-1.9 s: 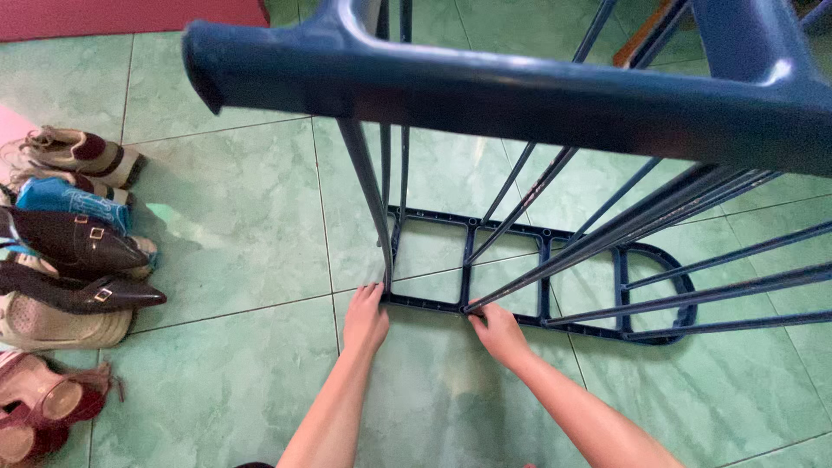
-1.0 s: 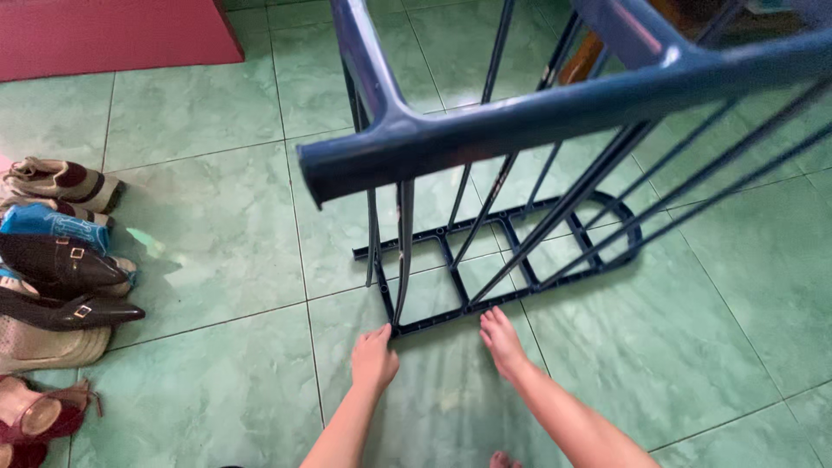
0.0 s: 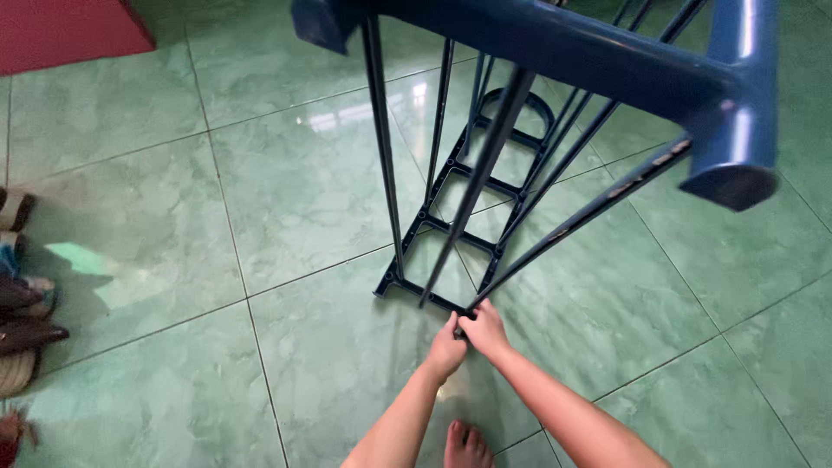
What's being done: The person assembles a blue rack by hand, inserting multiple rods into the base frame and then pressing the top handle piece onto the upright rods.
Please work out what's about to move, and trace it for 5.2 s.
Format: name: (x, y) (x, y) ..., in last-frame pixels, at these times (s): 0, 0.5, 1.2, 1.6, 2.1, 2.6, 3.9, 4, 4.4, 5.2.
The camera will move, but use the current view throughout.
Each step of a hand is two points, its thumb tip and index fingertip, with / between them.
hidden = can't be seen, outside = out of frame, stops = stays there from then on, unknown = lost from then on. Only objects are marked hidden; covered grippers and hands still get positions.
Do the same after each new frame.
blue plastic rack with rods: (487, 149) (492, 153) (508, 143) (515, 144) (550, 148) (543, 136) (449, 148) (441, 148) (415, 160) (412, 171)
left hand: (465, 338)/(455, 312) (379, 299)/(372, 281) (422, 286)/(414, 259) (446, 291)/(443, 270) (513, 322)/(516, 304) (467, 295)/(472, 275) (385, 270)/(381, 250) (382, 273)/(376, 251) (373, 271)/(358, 244) (402, 255)/(400, 256)
right hand: (462, 319)/(470, 305) (455, 321)/(483, 302) (501, 287)/(521, 263) (531, 284)/(548, 281) (490, 279)/(494, 272) (482, 238)/(506, 225) (467, 262)/(469, 249) (467, 266)/(469, 253) (474, 286)/(471, 272) (442, 299)/(445, 296)

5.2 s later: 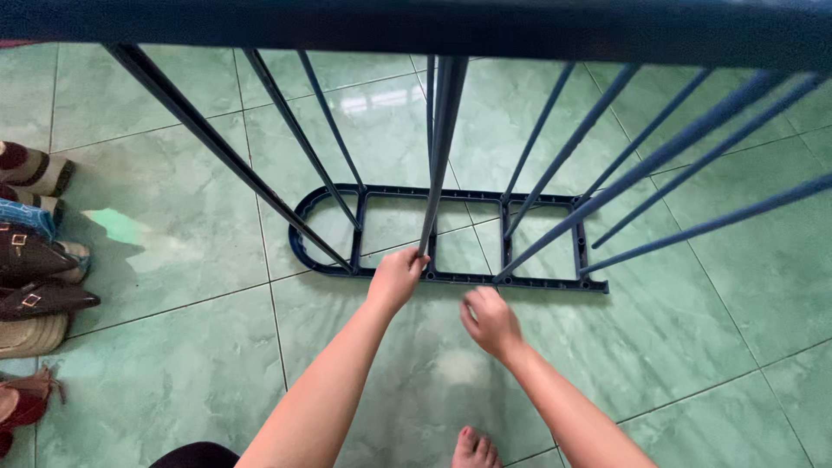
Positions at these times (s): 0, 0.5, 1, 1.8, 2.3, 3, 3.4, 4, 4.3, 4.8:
blue plastic rack with rods: (442, 169) (439, 164) (441, 160) (438, 158) (450, 160) (454, 173) (457, 184) stops
left hand: (425, 257)/(423, 258) (418, 257)/(420, 256) (420, 255)/(422, 254) (416, 275)/(414, 256) (417, 267)/(418, 262) (421, 273)/(421, 260) (426, 286)/(416, 246) (415, 289)/(427, 253) stops
right hand: (464, 306)/(468, 303) (431, 283)/(429, 271) (431, 278)/(429, 272) (435, 279)/(429, 273) (439, 278)/(429, 268) (438, 278)/(427, 269) (439, 269)/(436, 257) (431, 258)/(431, 244) (429, 254)/(429, 248) (434, 259)/(432, 253)

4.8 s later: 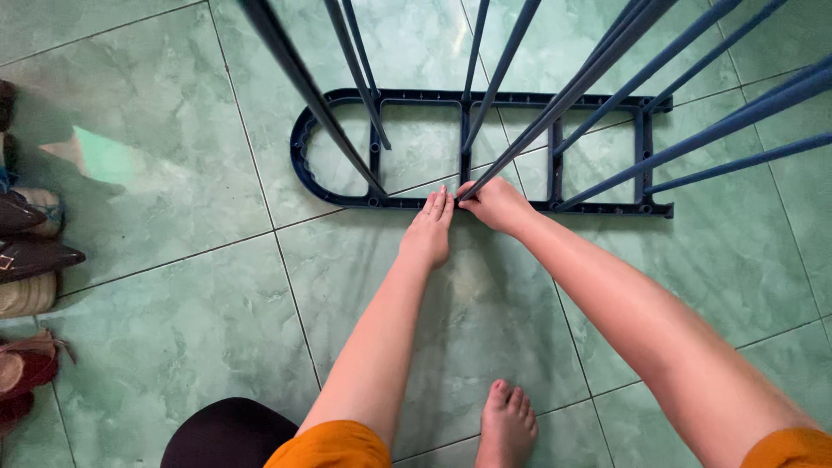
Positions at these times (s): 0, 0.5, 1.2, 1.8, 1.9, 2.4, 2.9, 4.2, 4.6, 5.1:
blue plastic rack with rods: (484, 107) (475, 114) (477, 115) (480, 105) (481, 105) (486, 119) (484, 127) (472, 119) (479, 112) (493, 116)
left hand: (435, 235)/(448, 194) (387, 195)/(376, 175) (380, 201)/(376, 189) (373, 204)/(369, 193) (372, 204)/(370, 192) (362, 196)/(359, 179) (388, 197)/(384, 166) (386, 208)/(384, 199) (381, 207)/(376, 197) (387, 220)/(377, 196)
right hand: (462, 205)/(459, 196) (463, 209)/(460, 198) (468, 212)/(464, 200) (472, 213)/(481, 199) (464, 222)/(476, 224) (398, 172)/(402, 156) (392, 161)/(397, 157) (389, 169)/(393, 154) (459, 214)/(468, 213) (460, 201)/(464, 193)

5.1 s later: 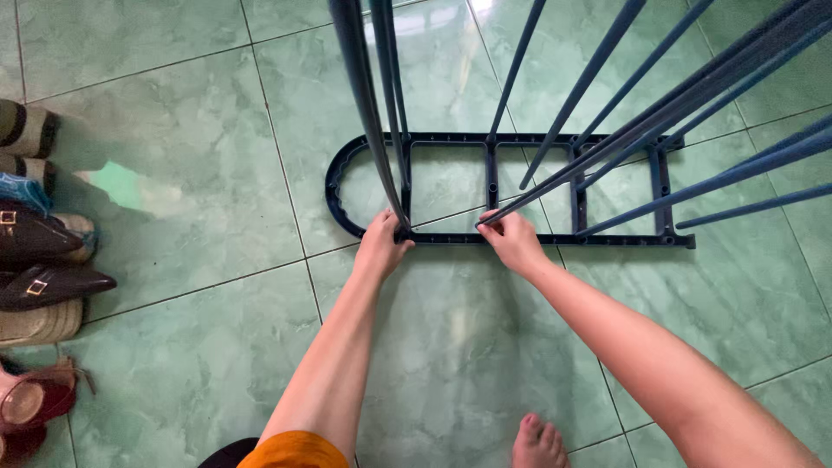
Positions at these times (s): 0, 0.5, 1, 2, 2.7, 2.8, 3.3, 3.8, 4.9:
blue plastic rack with rods: (514, 149) (517, 145) (518, 141) (515, 140) (514, 139) (516, 140) (514, 139) (511, 149) (495, 151)
left hand: (411, 246)/(403, 223) (410, 235)/(391, 219) (493, 252)/(481, 209) (483, 242)/(486, 233) (481, 245)/(487, 231) (479, 247)/(484, 219) (453, 243)/(452, 225) (373, 244)/(375, 221) (414, 250)/(411, 231)
right hand: (481, 227)/(485, 220) (514, 212)/(517, 207) (497, 189)/(499, 184) (497, 182)/(498, 177) (493, 188)/(495, 182) (493, 191)/(495, 184) (509, 210)/(503, 197) (431, 222)/(431, 220) (408, 188)/(411, 181)

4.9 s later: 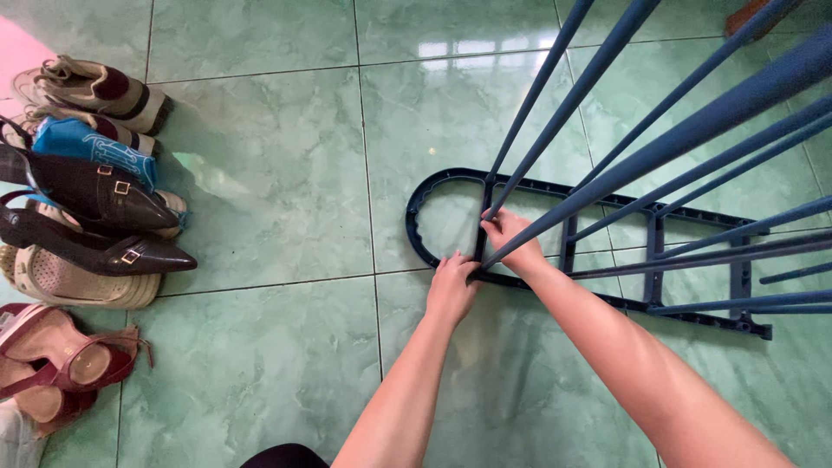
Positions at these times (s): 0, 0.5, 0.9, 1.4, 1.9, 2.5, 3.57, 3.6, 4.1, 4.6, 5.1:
blue plastic rack with rods: (578, 202) (576, 202) (575, 206) (583, 205) (588, 208) (598, 207) (594, 211) (595, 212) (609, 200) (611, 202) (630, 218)
left hand: (479, 285)/(478, 265) (489, 282)/(482, 255) (493, 272)/(491, 267) (487, 268)/(484, 265) (484, 273)/(482, 265) (485, 277)/(483, 266) (495, 253)/(495, 255) (495, 253)/(495, 255) (501, 254)/(507, 250) (491, 258)/(491, 258) (493, 262)/(494, 262)
right hand: (483, 223)/(486, 216) (484, 224)/(485, 217) (482, 226)/(484, 221) (484, 223)/(486, 217) (483, 223)/(485, 217) (489, 218)/(493, 219) (474, 214)/(482, 219) (475, 212)/(482, 220) (487, 207)/(493, 215) (492, 236)/(498, 235) (579, 292)/(589, 292)

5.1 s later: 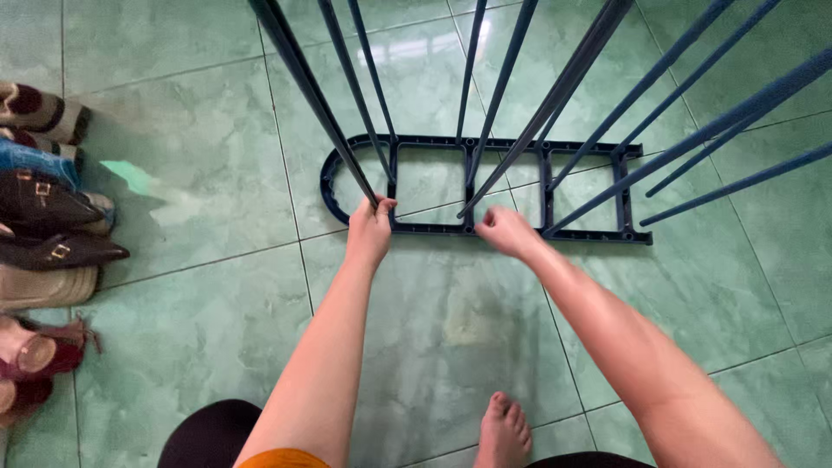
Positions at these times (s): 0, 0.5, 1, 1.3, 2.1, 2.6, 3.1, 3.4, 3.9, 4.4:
right hand: (476, 226)/(487, 226) (470, 213)/(471, 210) (468, 213)/(470, 210) (459, 214)/(460, 210) (439, 220)/(440, 217) (467, 221)/(469, 218) (462, 230)/(463, 218) (457, 241)/(455, 221) (458, 232)/(460, 228) (461, 235)/(464, 231)

